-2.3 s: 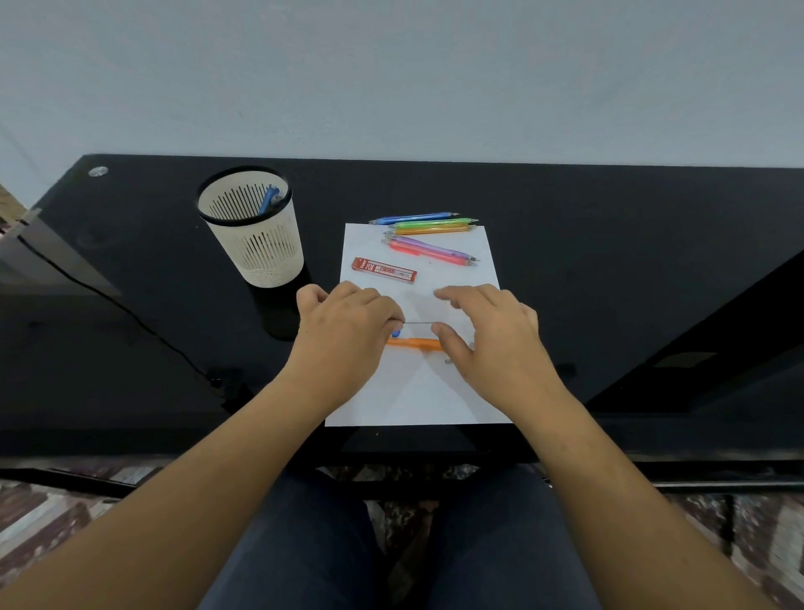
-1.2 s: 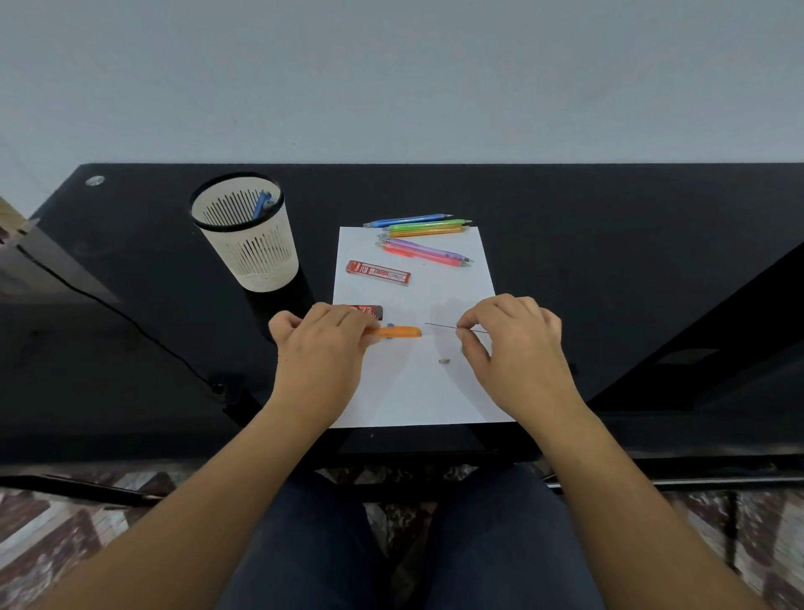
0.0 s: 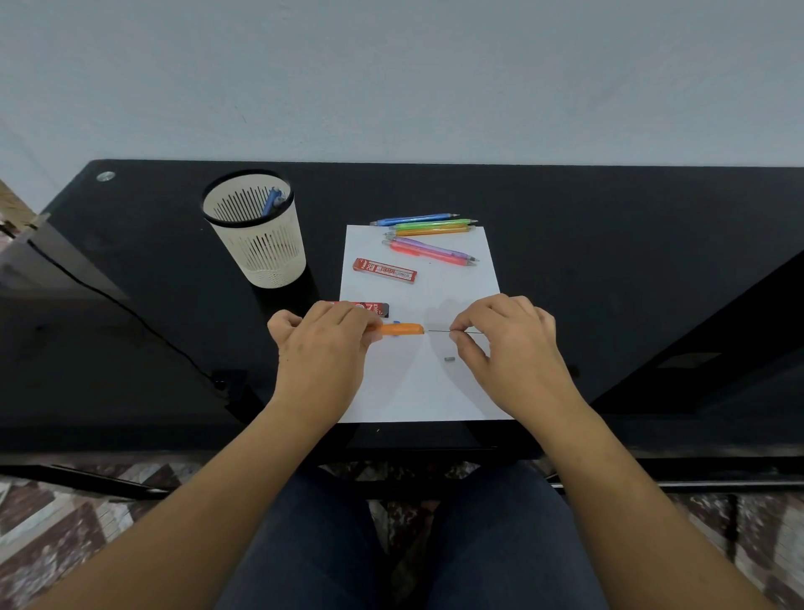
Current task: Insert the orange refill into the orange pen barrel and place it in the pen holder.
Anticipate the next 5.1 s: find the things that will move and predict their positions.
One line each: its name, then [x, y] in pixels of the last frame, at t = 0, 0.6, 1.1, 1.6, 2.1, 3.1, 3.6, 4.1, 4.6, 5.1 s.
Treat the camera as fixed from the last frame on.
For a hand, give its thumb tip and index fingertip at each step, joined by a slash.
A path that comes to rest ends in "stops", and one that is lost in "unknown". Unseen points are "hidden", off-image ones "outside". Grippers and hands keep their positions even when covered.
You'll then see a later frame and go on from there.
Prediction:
orange mechanical pencil: [389, 330] [392, 334] [369, 306] [367, 309] [384, 325] [387, 333] stops
thin pencil lead: [446, 331] [438, 334] [411, 274] hidden hidden hidden hidden hidden hidden hidden
small grey pencil eraser plug: [448, 358] [448, 358] [448, 358] [440, 343] [432, 326] [427, 335] [425, 337] [427, 336] [426, 333] hidden
small translucent pencil cap: hidden hidden [470, 345] hidden hidden hidden hidden hidden [437, 333] [430, 336]
left hand: [367, 332]/[367, 324] [373, 342]/[374, 330] [349, 310]/[348, 302] [350, 314]/[349, 308] [360, 326]/[360, 320] [359, 339]/[366, 327] stops
right hand: [458, 332]/[454, 330] [445, 334]/[443, 324] [454, 342]/[452, 316] [450, 343]/[446, 344] [437, 317]/[435, 313] [435, 345]/[434, 316] [478, 340]/[463, 336] [472, 339]/[463, 335] [442, 327]/[434, 318] [436, 328]/[433, 321]

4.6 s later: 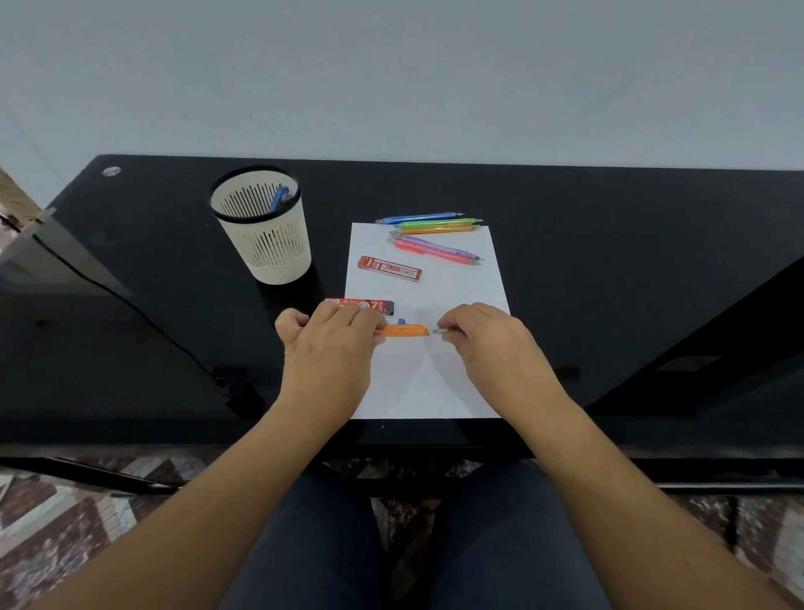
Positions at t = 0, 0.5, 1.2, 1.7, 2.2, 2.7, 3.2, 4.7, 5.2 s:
orange mechanical pencil: [394, 331] [393, 332] [401, 332] [416, 322] [423, 311] [449, 287] [455, 292] [461, 273] [443, 296]
small translucent pencil cap: [442, 331] [435, 334] [437, 333] [455, 312] [473, 289] [494, 265] [474, 228] [499, 225] hidden
left hand: [367, 338]/[373, 325] [366, 339]/[371, 329] [376, 332]/[380, 326] [397, 324]/[394, 313] [342, 335]/[343, 312] [343, 336]/[347, 312] [345, 335]/[349, 317] [345, 335]/[350, 316] [318, 314]/[318, 299]
right hand: [447, 325]/[439, 316] [441, 326]/[438, 319] [439, 327]/[438, 324] [436, 324]/[427, 303] [456, 311]/[453, 296] [462, 275]/[463, 267] [449, 251]/[470, 218] [468, 244]/[487, 214] [458, 304]/[462, 288]

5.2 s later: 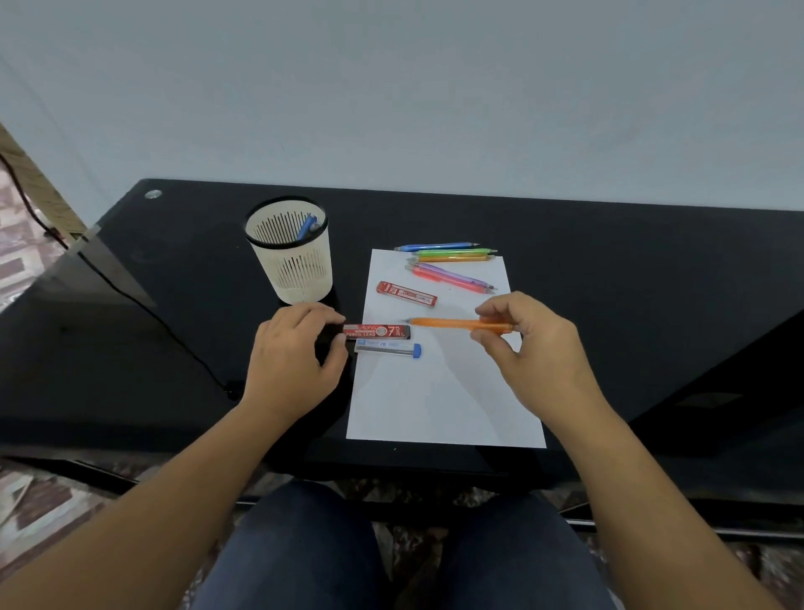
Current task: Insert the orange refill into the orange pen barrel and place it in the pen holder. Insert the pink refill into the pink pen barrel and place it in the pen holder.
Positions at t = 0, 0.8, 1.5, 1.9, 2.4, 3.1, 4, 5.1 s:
orange mechanical pencil: [459, 325] [333, 195] [299, 235] [306, 230] stops
pink mechanical pencil: [450, 282] [450, 282] [450, 282] [450, 282] [450, 282] [442, 278] [454, 315] [440, 344]
left hand: [339, 337]/[339, 322] [220, 233]/[218, 225] [240, 244]/[241, 235] [275, 253]/[272, 238] [382, 290]/[383, 278] [414, 277]/[414, 260] [393, 320]/[391, 297] [368, 360]/[366, 341]
right hand: [473, 334]/[478, 319] [341, 191]/[347, 183] [301, 208]/[303, 186] [354, 234]/[356, 220] [463, 291]/[463, 285] [466, 274]/[462, 270] [481, 313]/[481, 316] [465, 358]/[465, 332]

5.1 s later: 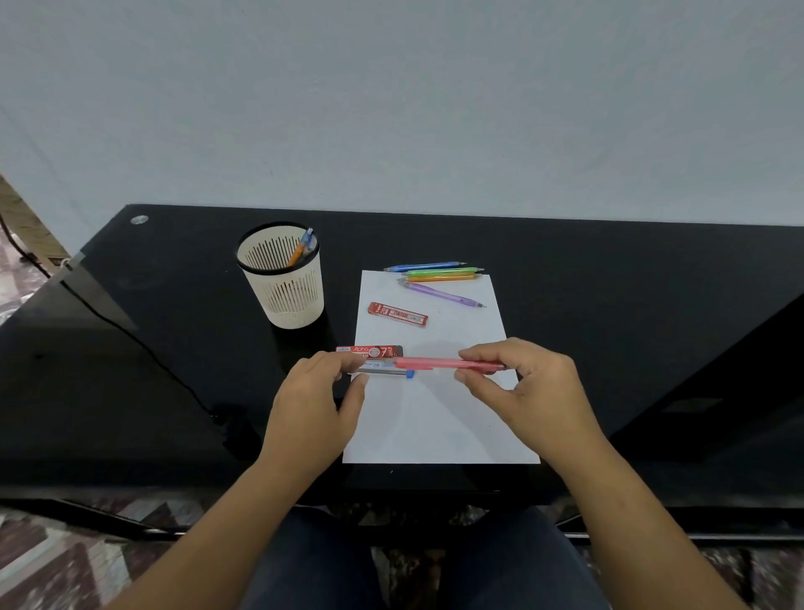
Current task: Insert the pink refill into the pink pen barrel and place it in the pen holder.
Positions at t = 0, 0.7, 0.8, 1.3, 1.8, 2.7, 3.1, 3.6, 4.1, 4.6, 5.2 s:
pink mechanical pencil: [433, 363] [460, 365] [453, 366] [418, 372] [407, 382] [412, 378] [411, 375] [405, 375] stops
left hand: [362, 382]/[359, 362] [360, 381]/[359, 363] [361, 381]/[359, 362] [356, 381]/[356, 360] [406, 388]/[402, 370] [391, 384]/[387, 369] [389, 378]/[386, 369] [383, 375]/[382, 367] stops
right hand: [458, 377]/[457, 351] [448, 369]/[443, 356] [448, 372]/[439, 360] [444, 379]/[437, 363] [432, 397]/[427, 377] [458, 385]/[451, 369] [460, 380]/[452, 369] [468, 381]/[464, 367] [474, 380]/[466, 366] [470, 381]/[463, 369] [464, 383]/[468, 360]

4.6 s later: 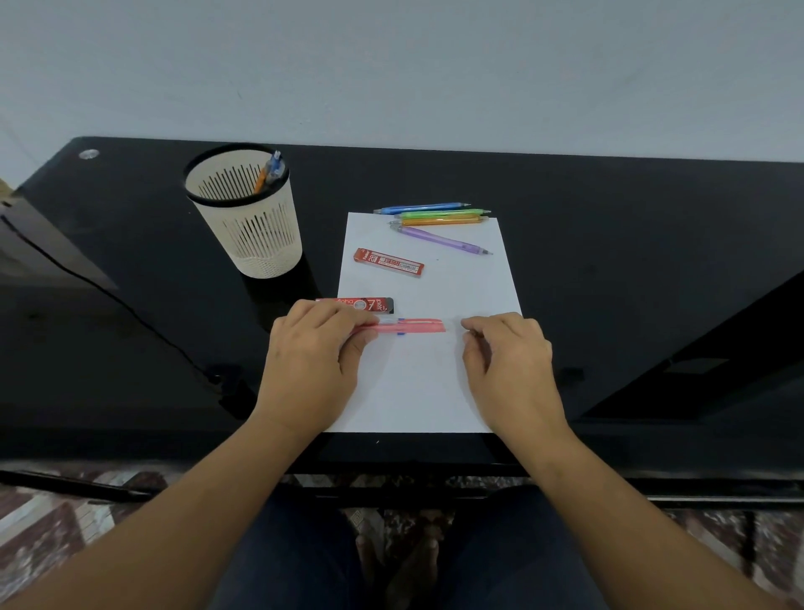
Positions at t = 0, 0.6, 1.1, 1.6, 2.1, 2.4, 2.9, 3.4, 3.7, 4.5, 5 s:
pink mechanical pencil: [396, 327] [392, 326] [396, 322] [393, 324] [393, 326] [394, 327] [394, 331] [393, 354] stops
clear lead case with blue cap: [391, 321] [391, 321] [391, 321] [391, 321] [391, 321] [391, 321] [391, 321] [391, 321] [391, 321] [358, 304] [413, 324]
left hand: [369, 329]/[368, 318] [369, 327]/[368, 316] [369, 328]/[367, 319] [367, 325]/[365, 319] [366, 326]/[366, 320] [367, 327]/[367, 320] [370, 338]/[367, 328] [380, 355]/[383, 342] [359, 316]/[359, 296] [361, 315]/[360, 283] [406, 323]/[409, 293]
right hand: [472, 338]/[464, 325] [465, 340]/[470, 313] [446, 325]/[443, 317] [445, 334]/[441, 329] [461, 339]/[455, 338] [451, 339]/[447, 333] [451, 340]/[447, 339] [445, 353]/[450, 352] [418, 326]/[421, 312] [391, 317]/[392, 299] [445, 329]/[433, 309]

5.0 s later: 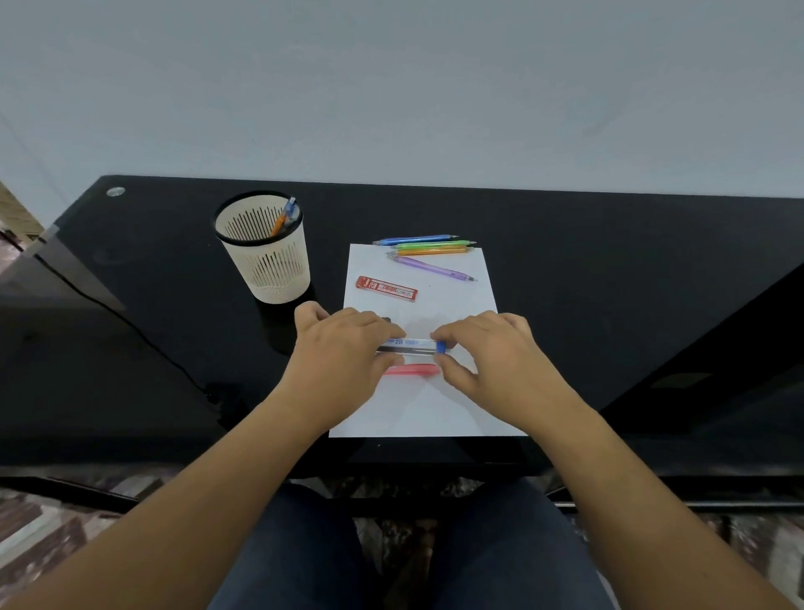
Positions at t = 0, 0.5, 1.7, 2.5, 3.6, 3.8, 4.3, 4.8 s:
clear lead case with blue cap: [410, 346] [419, 356] [412, 338] [413, 344] [408, 345] [410, 346] [405, 341] [384, 341]
left hand: [403, 343]/[405, 317] [403, 366]/[401, 343] [384, 340]/[388, 316] [375, 345]/[392, 318] [368, 343]/[396, 288] [373, 341]/[389, 315] [374, 343]/[380, 320] [355, 350]/[358, 327]
right hand: [436, 349]/[426, 331] [452, 351]/[443, 331] [437, 348]/[434, 333] [432, 354]/[433, 340] [430, 359]/[431, 342] [433, 359]/[432, 344] [436, 356]/[431, 351] [438, 355]/[431, 349]

